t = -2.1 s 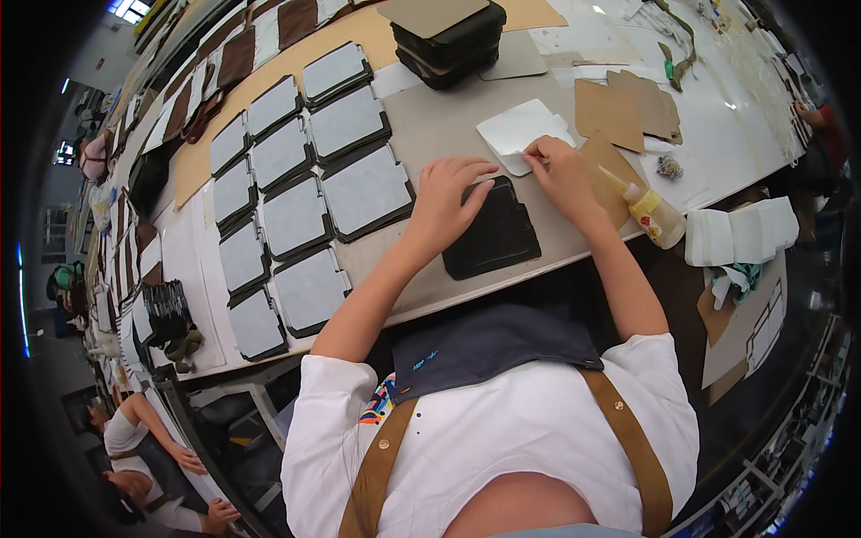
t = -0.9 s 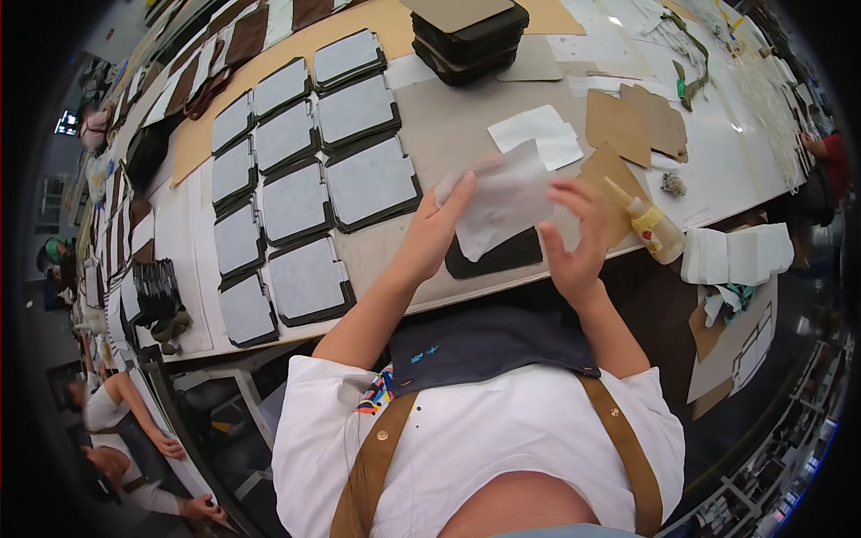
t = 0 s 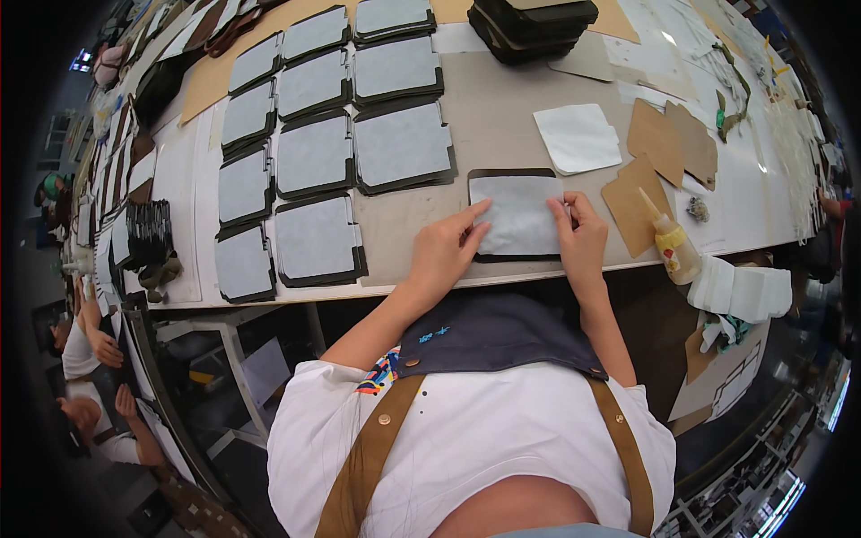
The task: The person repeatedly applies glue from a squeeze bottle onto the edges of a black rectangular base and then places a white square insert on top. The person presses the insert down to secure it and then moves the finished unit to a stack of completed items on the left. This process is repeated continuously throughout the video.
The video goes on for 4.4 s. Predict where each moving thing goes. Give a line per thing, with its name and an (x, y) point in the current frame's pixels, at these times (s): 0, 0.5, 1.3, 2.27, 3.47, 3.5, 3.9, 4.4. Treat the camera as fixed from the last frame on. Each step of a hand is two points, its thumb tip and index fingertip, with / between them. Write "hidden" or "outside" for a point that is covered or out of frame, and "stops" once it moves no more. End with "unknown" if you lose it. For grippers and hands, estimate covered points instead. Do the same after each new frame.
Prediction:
left hand: (486, 228)/(487, 201) (485, 227)/(481, 198) (484, 228)/(478, 200) (478, 242)/(475, 199) (468, 275)/(483, 238) (468, 276)/(483, 241) (465, 271)/(472, 253) (479, 214)/(479, 231)
right hand: (552, 201)/(559, 204) (551, 199)/(559, 200) (550, 210)/(553, 196) (565, 216)/(570, 191) (538, 261)/(542, 253) (535, 262)/(538, 256) (532, 258)/(534, 256) (543, 251)/(545, 250)

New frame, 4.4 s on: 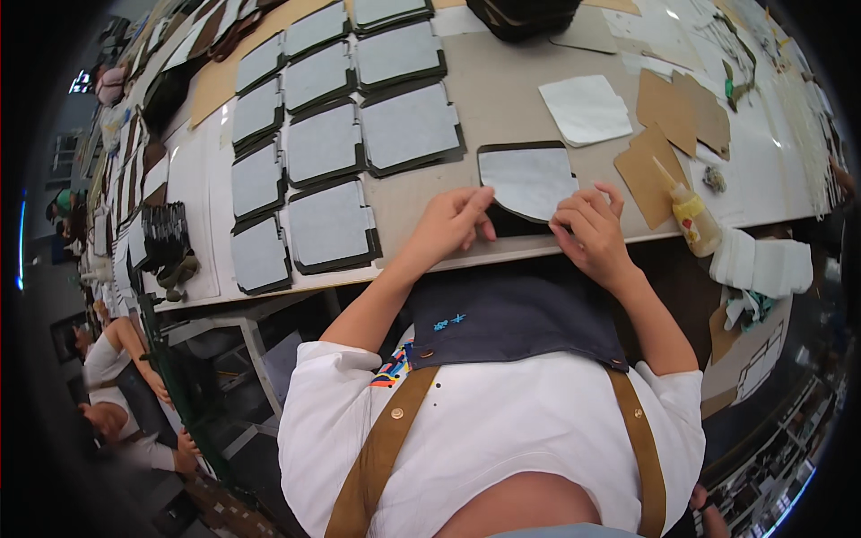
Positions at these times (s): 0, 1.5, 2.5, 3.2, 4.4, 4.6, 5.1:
white square insert: (527, 182) (409, 126) stops
black rectangular base: (527, 183) (412, 130) stops
glue squeeze bottle: (694, 221) (698, 222) (633, 189) (631, 188) (548, 175) (565, 153) (559, 143)
left hand: (491, 190)/(493, 209) (518, 189)/(523, 167) unknown
right hand: (559, 226)/(559, 223) (713, 232)/(714, 226) (631, 196)/(668, 179) (629, 195)/(665, 180) (540, 192)/(585, 150) (564, 170)/(596, 124) (563, 156)/(581, 107)

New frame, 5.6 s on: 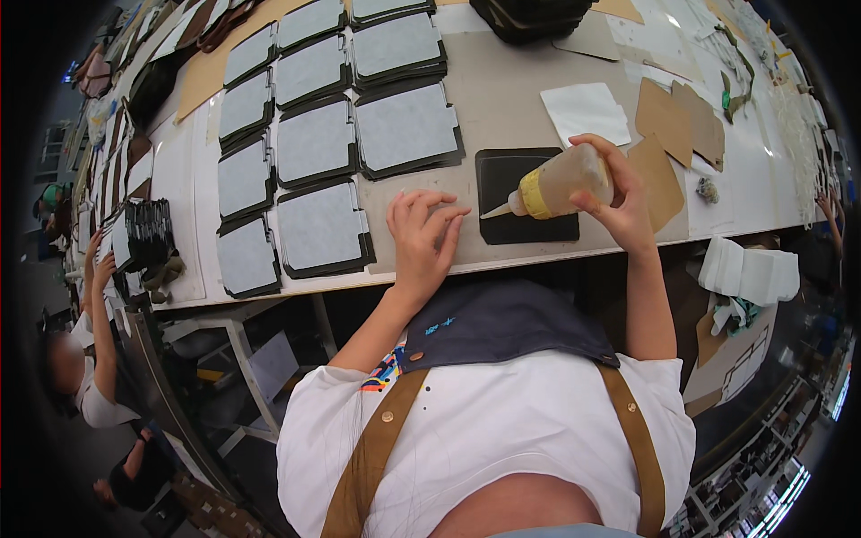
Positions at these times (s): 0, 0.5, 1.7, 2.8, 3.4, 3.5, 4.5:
glue squeeze bottle: (558, 184) (672, 152) (640, 163) (645, 185) (642, 203) (647, 216) (613, 288)
right hand: (566, 201)/(575, 140) (703, 166)/(680, 139) (655, 169)/(662, 129) (658, 198)/(663, 151) (659, 217)/(660, 165) (671, 228)/(669, 183) (607, 305)/(652, 287)

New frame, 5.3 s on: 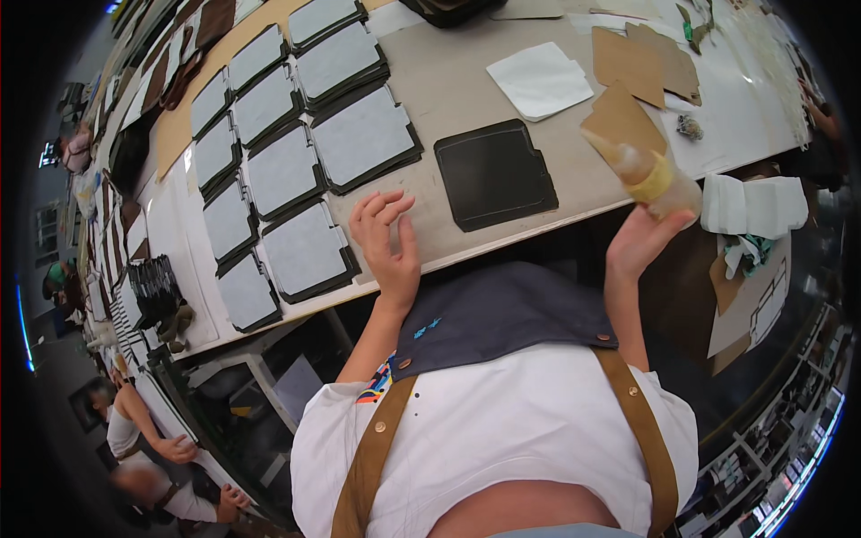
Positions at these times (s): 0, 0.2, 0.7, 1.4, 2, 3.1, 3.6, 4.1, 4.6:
glue squeeze bottle: (655, 182) (673, 173) (673, 165) stops
white square insert: (540, 81) (540, 81) (542, 75) (539, 80) (521, 66) (509, 185) (494, 175) stops
left hand: (406, 217)/(409, 201) (409, 216)/(414, 199) (505, 155)/(514, 130) (520, 119)/(525, 101) (537, 102)/(533, 76) (470, 199)/(450, 153) (462, 192)/(455, 166) stops
right hand: (687, 218)/(672, 180) (697, 189)/(699, 184) (538, 109)/(540, 101) (566, 65)/(564, 73) (553, 126)/(565, 118) (540, 167)/(540, 165) (526, 158)/(535, 154) (528, 157)/(534, 144) (527, 164)/(527, 148)

